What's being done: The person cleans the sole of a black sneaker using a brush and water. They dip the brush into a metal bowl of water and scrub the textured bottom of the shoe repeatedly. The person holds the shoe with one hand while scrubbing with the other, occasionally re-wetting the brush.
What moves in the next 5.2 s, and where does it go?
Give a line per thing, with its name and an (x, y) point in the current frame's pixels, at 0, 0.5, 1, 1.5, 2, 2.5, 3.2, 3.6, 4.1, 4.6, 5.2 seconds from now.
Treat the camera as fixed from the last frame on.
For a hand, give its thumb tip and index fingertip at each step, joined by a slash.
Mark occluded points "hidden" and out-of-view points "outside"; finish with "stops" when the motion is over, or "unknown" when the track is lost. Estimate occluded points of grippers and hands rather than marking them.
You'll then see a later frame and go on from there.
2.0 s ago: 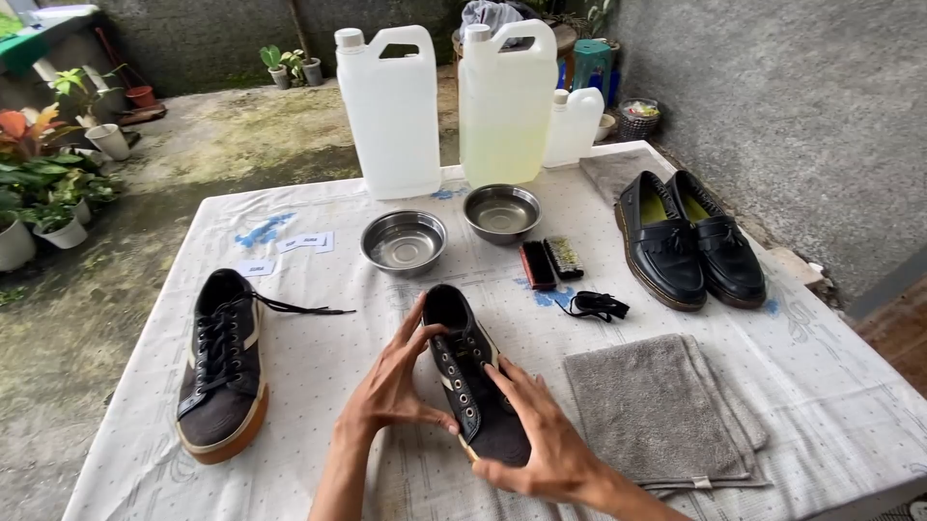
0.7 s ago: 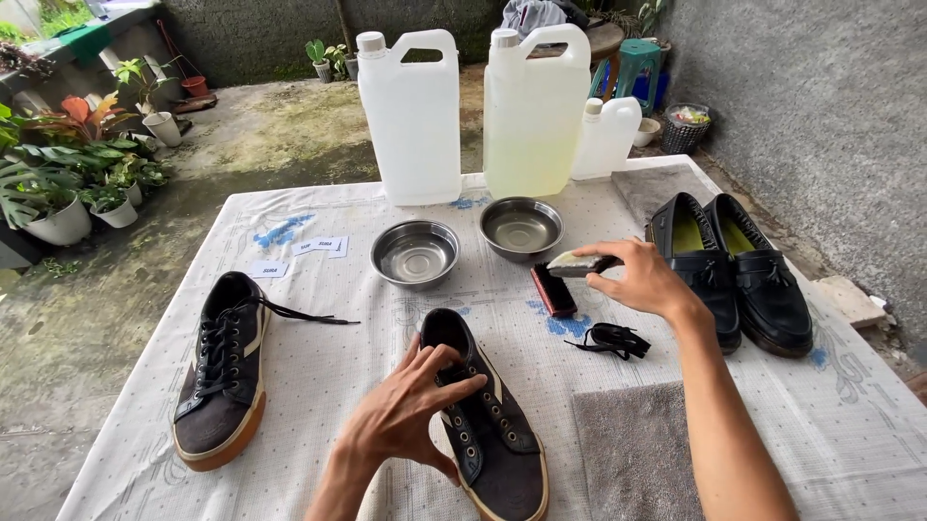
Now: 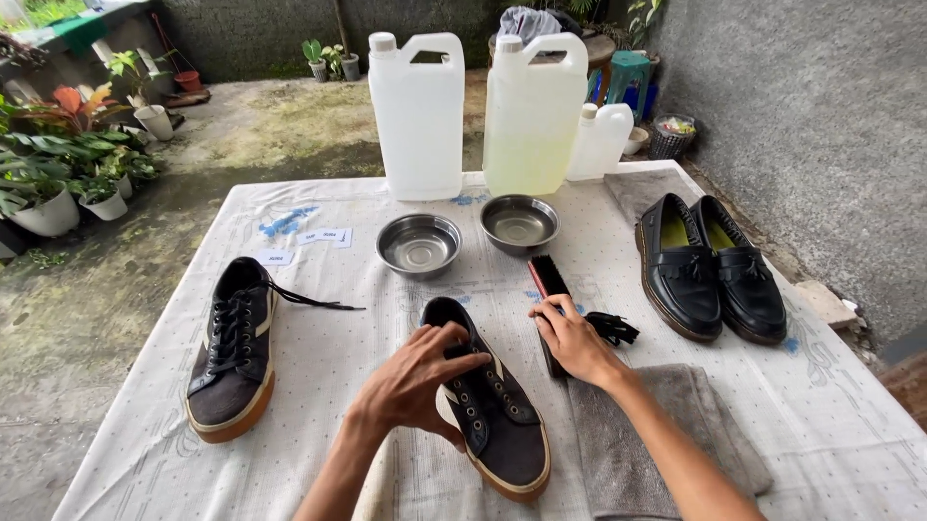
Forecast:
black sneaker without laces: (487, 399) (484, 402) (505, 371) (478, 375) (480, 372) (472, 382) (489, 408) (487, 408) (487, 408) (485, 391) (479, 387)
dark wooden brush with pale bristles: (550, 344) (554, 349) (555, 335) (550, 336) (533, 348) (520, 356) (530, 352) (554, 322) (553, 263) (523, 215) (518, 221)
left hand: (465, 452)/(492, 356) (454, 448)/(498, 371) (484, 419)/(499, 341) (449, 310)/(498, 364) (483, 338)/(440, 296) (469, 350)/(445, 299) (480, 382)/(457, 314) (478, 376)/(458, 320) (480, 372)/(458, 320) (471, 379)/(462, 319) (469, 379)/(461, 319)
right hand: (536, 321)/(532, 316) (550, 389)/(538, 318) (544, 389)/(537, 321) (534, 374)/(538, 298) (522, 385)/(516, 315) (512, 401)/(510, 325) (540, 384)/(516, 318) (591, 306)/(544, 296) (537, 278)/(554, 244) (502, 225)/(518, 199) (500, 234)/(514, 209)

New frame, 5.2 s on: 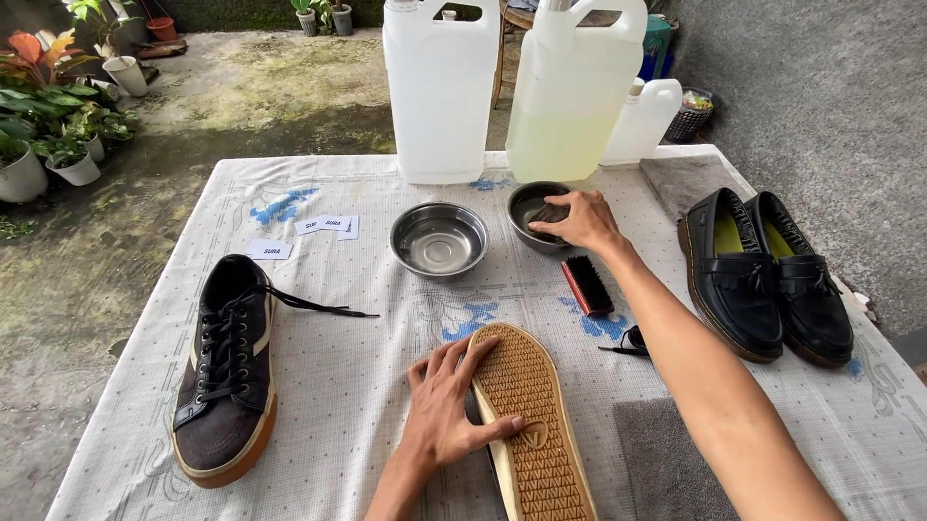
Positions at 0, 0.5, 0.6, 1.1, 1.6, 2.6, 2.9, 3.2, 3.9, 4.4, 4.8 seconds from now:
dark wooden brush with pale bristles: (550, 213) (558, 199) (559, 191) (554, 192) (566, 182) (557, 191) (560, 186) (590, 142) (607, 97) (561, 192) (567, 201)
right hand: (531, 228)/(546, 199) (535, 211)/(553, 185) (537, 205)/(555, 175) (529, 207)/(547, 174) (544, 188)/(567, 164) (532, 193)/(551, 185) (535, 191)/(559, 168) (569, 143)/(576, 141) (578, 102)/(602, 86) (537, 199)/(561, 173) (546, 219)/(565, 184)

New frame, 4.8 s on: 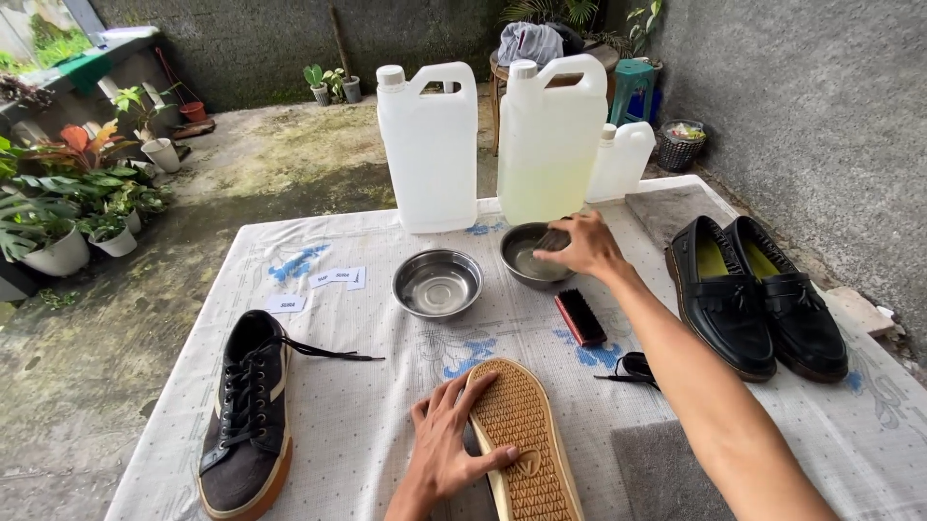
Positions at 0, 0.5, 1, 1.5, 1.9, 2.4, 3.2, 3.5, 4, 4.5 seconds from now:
dark wooden brush with pale bristles: (553, 239) (556, 207) (572, 165) (567, 163) (553, 227) (554, 231) (597, 147) (580, 165) (567, 147) (549, 201)
right hand: (535, 257)/(551, 224) (533, 215)/(554, 190) (548, 174)/(571, 146) (541, 174)/(565, 150) (531, 237)/(552, 209) (532, 245)/(555, 217) (572, 150)/(598, 130) (556, 173)/(584, 150) (540, 158)/(567, 129) (527, 215)/(548, 181)

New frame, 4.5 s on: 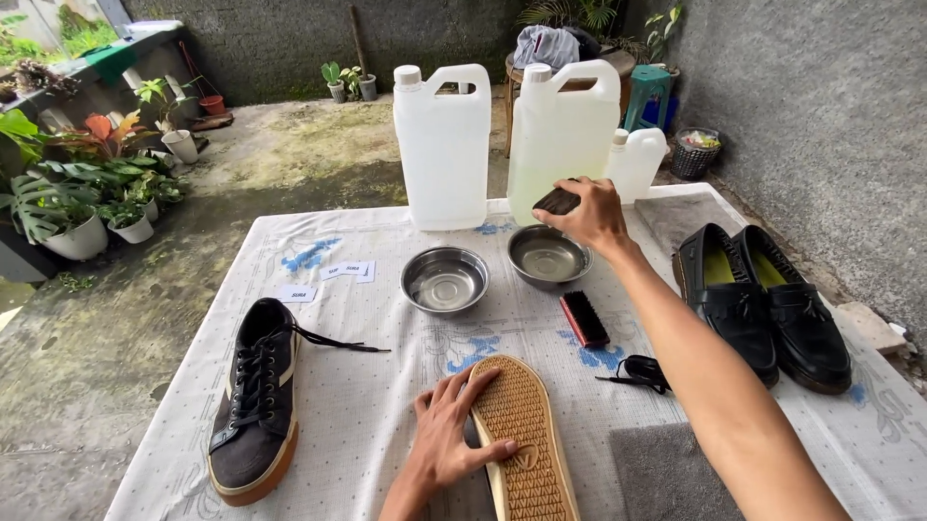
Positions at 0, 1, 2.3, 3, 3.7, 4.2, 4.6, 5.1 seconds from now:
black sneaker without laces: (519, 444) (519, 447) (528, 509) (529, 512) outside outside outside outside
dark wooden brush with pale bristles: (558, 203) (561, 220) (553, 483) (521, 477) (501, 465) (487, 489) (475, 462) (475, 402)
left hand: (512, 446)/(499, 370) (512, 448)/(500, 370) (491, 514)/(483, 371) (484, 515)/(476, 363) outside/(471, 349) outside/(484, 360) outside/(494, 382) outside/(490, 362)
right hand: (535, 215)/(557, 183) (537, 219)/(563, 204) outside/(522, 460) outside/(493, 461) (528, 517)/(467, 463) outside/(456, 493) (507, 507)/(442, 457) (486, 462)/(451, 393)

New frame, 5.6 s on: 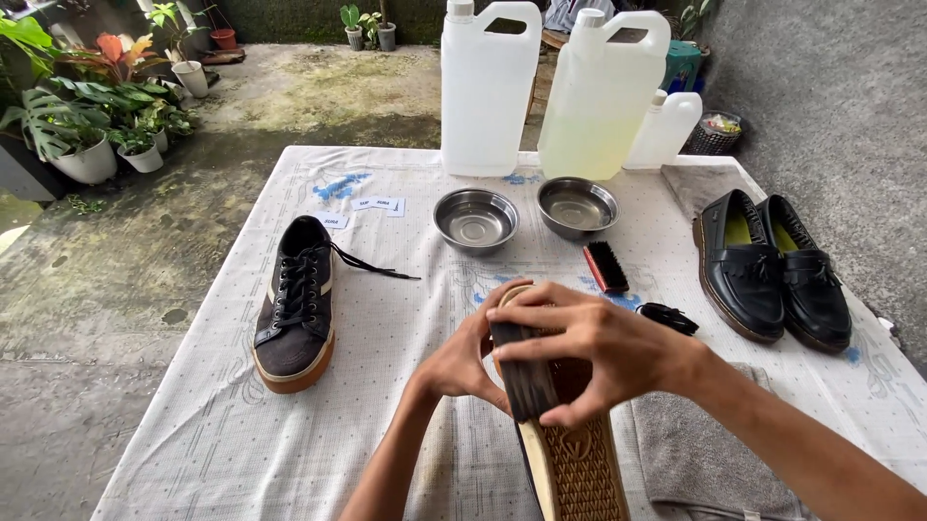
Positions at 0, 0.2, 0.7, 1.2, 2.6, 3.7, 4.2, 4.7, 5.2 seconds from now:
dark wooden brush with pale bristles: (524, 369) (519, 281) (522, 357) (534, 287) (540, 302) (541, 296) (530, 306) (543, 330) (556, 441)
left hand: (518, 417)/(527, 281) (520, 417)/(527, 283) (522, 414)/(526, 280) (517, 414)/(519, 279) (518, 407)/(516, 285) (522, 419)/(524, 283) (520, 411)/(516, 283) (515, 403)/(515, 282) (512, 398)/(517, 288)
right hand: (537, 422)/(493, 359) (517, 331)/(502, 272) (537, 406)/(491, 342) (541, 337)/(513, 278) (537, 346)/(517, 291) (545, 344)/(526, 289) (536, 357)/(504, 291) (554, 378)/(522, 304) (566, 501)/(521, 418)

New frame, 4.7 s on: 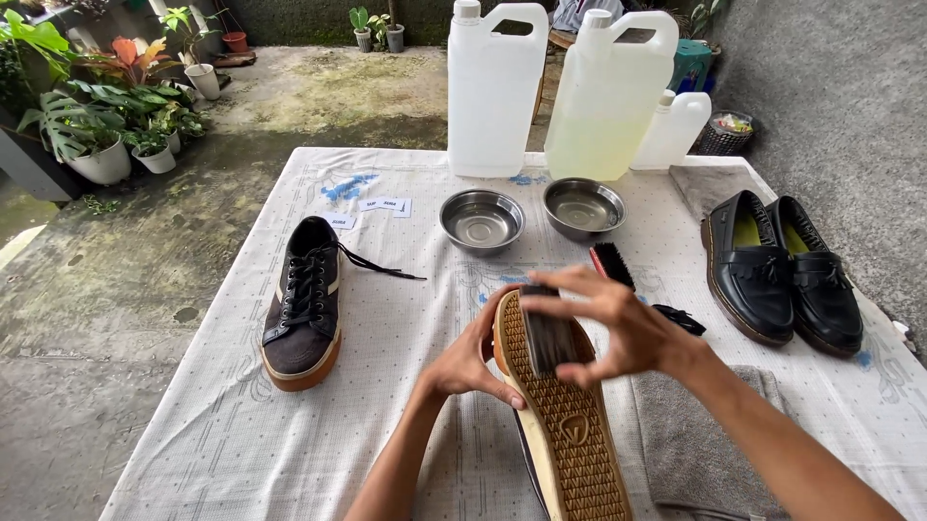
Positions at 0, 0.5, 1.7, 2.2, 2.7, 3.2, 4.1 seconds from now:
dark wooden brush with pale bristles: (547, 330) (558, 440) (527, 338) (560, 432) (539, 329) (584, 441) (562, 426)
right hand: (557, 377)/(526, 304) (567, 500)/(524, 416) (539, 383)/(502, 318) (566, 494)/(530, 404) (543, 371)/(519, 304) (598, 501)/(554, 413) (562, 496)/(531, 399)

